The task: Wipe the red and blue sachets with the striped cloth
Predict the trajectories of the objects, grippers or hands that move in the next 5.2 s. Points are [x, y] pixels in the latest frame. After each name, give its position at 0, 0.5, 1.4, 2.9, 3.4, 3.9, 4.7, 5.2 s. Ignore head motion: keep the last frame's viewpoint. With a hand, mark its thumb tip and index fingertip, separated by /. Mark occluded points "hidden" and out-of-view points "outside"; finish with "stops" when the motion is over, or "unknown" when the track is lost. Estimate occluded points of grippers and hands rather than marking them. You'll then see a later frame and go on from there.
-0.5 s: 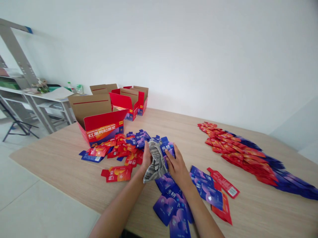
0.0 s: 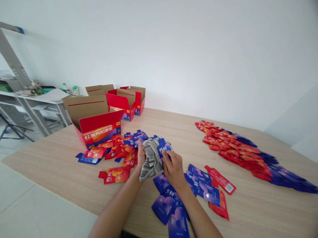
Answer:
striped cloth: [151, 159] [156, 167] [150, 155] hidden [149, 151] [148, 149] [152, 151] [157, 155]
blue sachet: [164, 149] [157, 148] [150, 151] [159, 156] [160, 155] [169, 149] [165, 157] hidden
blue sachet: [199, 174] [199, 174] [199, 174] [199, 174] [199, 174] [199, 174] [195, 172] [193, 171]
left hand: [142, 139]/[158, 140] [149, 143]/[160, 144] [137, 138]/[149, 136] unknown
right hand: [165, 160]/[161, 150] [161, 161]/[161, 150] [158, 164]/[154, 153] [158, 164]/[158, 152] [161, 162]/[158, 152] [169, 155]/[170, 148] [182, 163]/[187, 162] [186, 164]/[189, 166]

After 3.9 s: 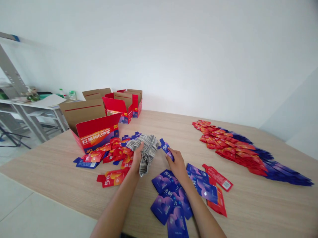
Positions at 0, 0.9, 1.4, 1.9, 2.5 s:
striped cloth: [146, 151] [150, 153] [155, 156] [160, 165] [151, 156]
blue sachet: [166, 149] [163, 158] hidden hidden hidden
blue sachet: [197, 173] [192, 172] [190, 171] [175, 154] [160, 156]
left hand: [144, 141]/[147, 138] [140, 141]/[148, 137] [147, 144]/[154, 143] [156, 145]/[161, 146] [154, 148]/[159, 145]
right hand: [167, 155]/[168, 149] [180, 163]/[185, 162] [184, 164]/[187, 166] [181, 149]/[178, 151] [158, 159]/[165, 148]

